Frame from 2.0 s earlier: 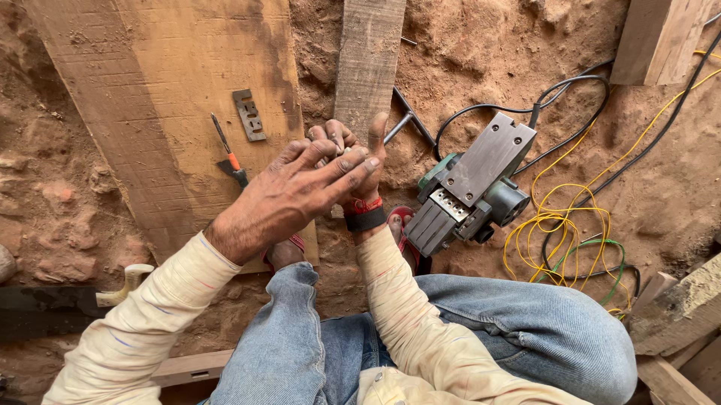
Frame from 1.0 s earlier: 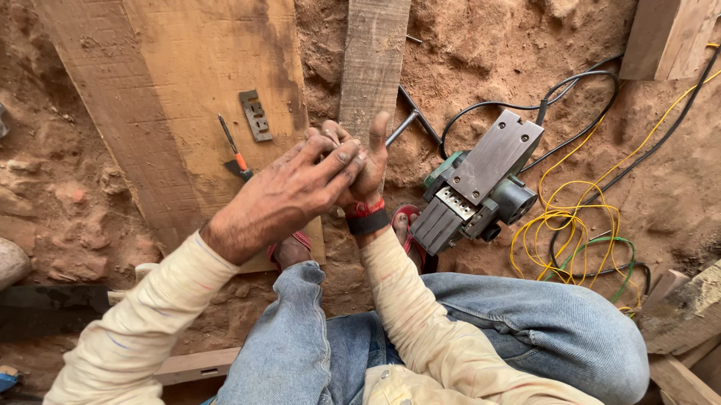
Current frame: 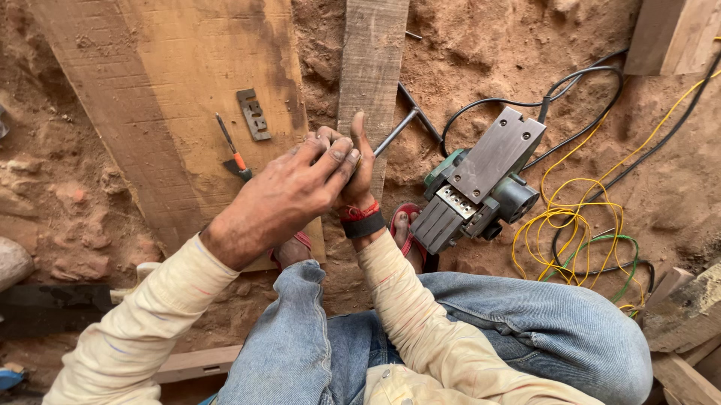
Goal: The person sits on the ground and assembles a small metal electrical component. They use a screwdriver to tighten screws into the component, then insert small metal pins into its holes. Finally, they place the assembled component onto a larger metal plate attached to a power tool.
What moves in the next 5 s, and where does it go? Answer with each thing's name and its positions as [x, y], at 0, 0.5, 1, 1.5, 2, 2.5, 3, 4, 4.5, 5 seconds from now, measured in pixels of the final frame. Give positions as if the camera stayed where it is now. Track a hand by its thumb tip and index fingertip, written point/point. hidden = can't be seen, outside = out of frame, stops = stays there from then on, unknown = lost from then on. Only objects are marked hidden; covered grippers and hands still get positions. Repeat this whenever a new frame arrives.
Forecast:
metal blade-setting gauge with yellow tabs: hidden [341, 178] [342, 179] [342, 178] [339, 170] [347, 164] [357, 157] [354, 161] [366, 157] [357, 158]
metal clamp plate with round holes: hidden [336, 177] [335, 177] [335, 176] [211, 89] [194, 86] [188, 87] stops
left hand: [327, 184]/[352, 151] [321, 181]/[347, 149] [325, 180]/[349, 148] [312, 172]/[346, 142] [248, 111]/[182, 44] [229, 99]/[174, 46] [361, 210]/[342, 195] [342, 203]/[328, 180] [261, 150]/[248, 83] [272, 128]/[246, 127]
right hand: [370, 114]/[333, 152] [371, 112]/[337, 147] [359, 110]/[343, 149] [357, 110]/[343, 147] [362, 110]/[336, 150] [372, 106]/[345, 143] [390, 105]/[358, 134] [387, 103]/[356, 139] [397, 103]/[367, 134] [388, 104]/[359, 135]

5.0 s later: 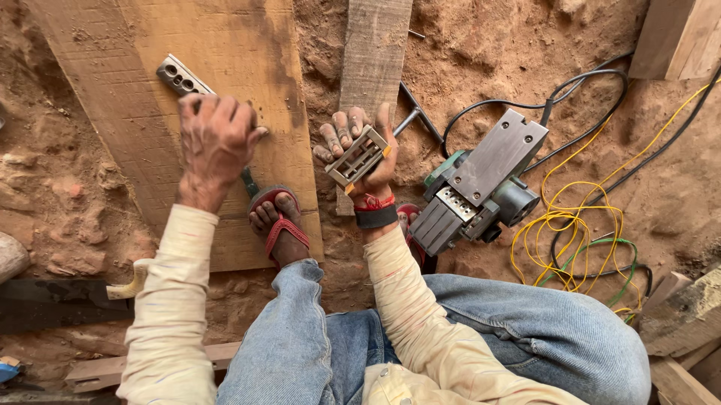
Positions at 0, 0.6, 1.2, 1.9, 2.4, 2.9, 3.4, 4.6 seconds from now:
flat slotted planer blade: [259, 116] [262, 115] [245, 79] [276, 71] [275, 79] [319, 123] [357, 171] [354, 172]
left hand: [271, 125]/[246, 123] [264, 126]/[254, 129] [245, 66]/[227, 51] [310, 79]/[265, 30] [301, 105]/[262, 40] [330, 150]/[313, 103] [346, 185]/[378, 155] [336, 187]/[385, 143]
right hand: [390, 104]/[359, 135] [388, 103]/[358, 135] [390, 102]/[359, 132] [388, 104]/[357, 134] [389, 103]/[356, 135] [397, 99]/[364, 132] [394, 99]/[358, 125] [395, 107]/[343, 118]

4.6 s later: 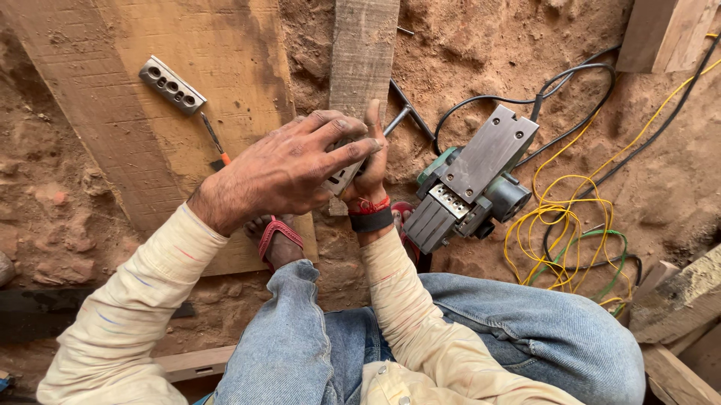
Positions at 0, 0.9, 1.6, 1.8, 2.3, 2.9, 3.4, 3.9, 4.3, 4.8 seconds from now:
left hand: [329, 187]/[377, 141] [324, 182]/[377, 139] [324, 189]/[360, 140] [325, 188]/[363, 142] [336, 175]/[362, 139] [332, 181]/[365, 140] [331, 182]/[363, 131] [338, 173]/[369, 133] [342, 189]/[364, 137] [342, 187]/[365, 140]
right hand: [386, 103]/[334, 116] [377, 104]/[327, 120] [375, 108]/[327, 126] [376, 105]/[327, 126] [372, 104]/[316, 122] [373, 103]/[313, 120] [368, 102]/[313, 117] [373, 102]/[319, 124] [368, 105]/[316, 126] [371, 106]/[335, 132]

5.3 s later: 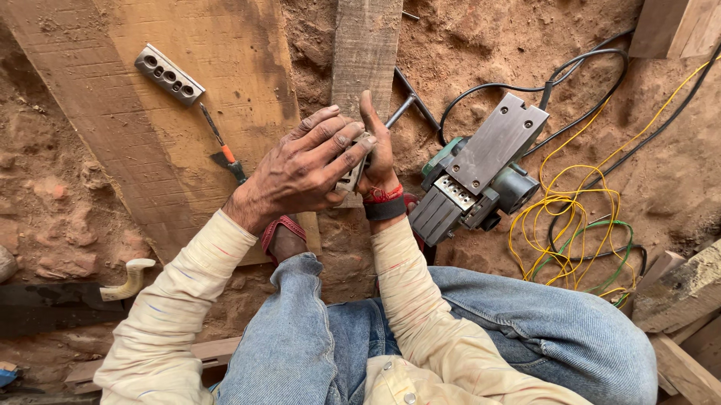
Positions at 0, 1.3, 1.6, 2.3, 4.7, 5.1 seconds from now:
metal blade-setting gauge with yellow tabs: [358, 169] [389, 99] [397, 94] [413, 91] [322, 57] [327, 53]
flat slotted planer blade: [350, 171] [386, 97] [394, 92] [411, 88] [318, 53] [324, 50]
left hand: [347, 178]/[369, 137] [223, 135]/[207, 125] [241, 142]/[219, 133] [345, 150]/[341, 151] unknown
right hand: [373, 95]/[339, 119] [428, 79]/[391, 69] [440, 80]/[402, 64] [455, 72]/[423, 56] [384, 54]/[325, 27] [389, 48]/[331, 23]

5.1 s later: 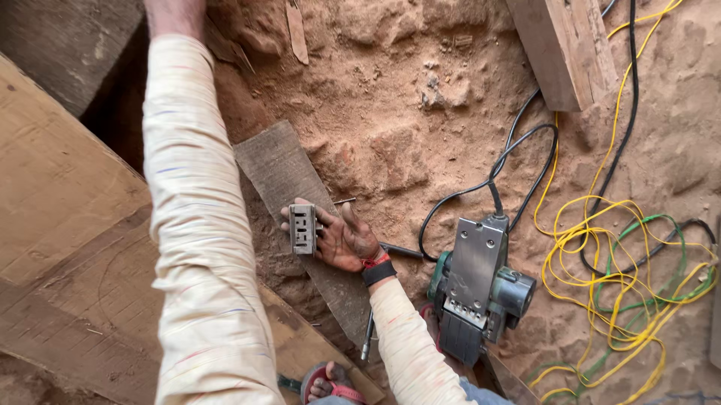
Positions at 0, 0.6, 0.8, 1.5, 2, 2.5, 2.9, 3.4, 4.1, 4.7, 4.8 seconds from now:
metal blade-setting gauge with yellow tabs: [304, 230] [304, 224] [307, 220] [316, 254] [313, 265] [309, 275] [313, 273] [315, 273] [315, 274] hidden hidden
flat slotted planer blade: [301, 230] [300, 225] [304, 220] [312, 254] [309, 266] [305, 276] [309, 269] hidden hidden hidden hidden
metal clamp plate with round holes: hidden [201, 55] [228, 204] [277, 313] [285, 305] [284, 296] [300, 278] [303, 274] stops
right hand: [349, 199]/[296, 200] [350, 194]/[294, 195] [354, 191]/[299, 190] [355, 230]/[304, 221] [333, 241]/[298, 239] [324, 249]/[293, 254] [325, 247]/[298, 253] [326, 249]/[297, 255] [322, 251]/[298, 255] [308, 280]/[295, 255] [306, 278]/[295, 254]

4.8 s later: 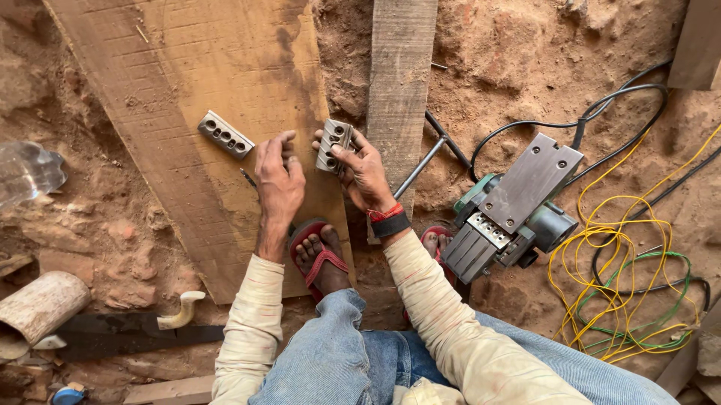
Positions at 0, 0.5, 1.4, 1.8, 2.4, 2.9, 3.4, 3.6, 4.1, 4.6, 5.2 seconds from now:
left hand: [291, 155]/[292, 135] [308, 160]/[303, 159] [322, 148]/[319, 139] [319, 151]/[316, 143] [321, 150]/[318, 143] [320, 150]/[316, 142] [324, 149]/[322, 141] [327, 149]/[325, 141] [324, 149]/[323, 141] stops

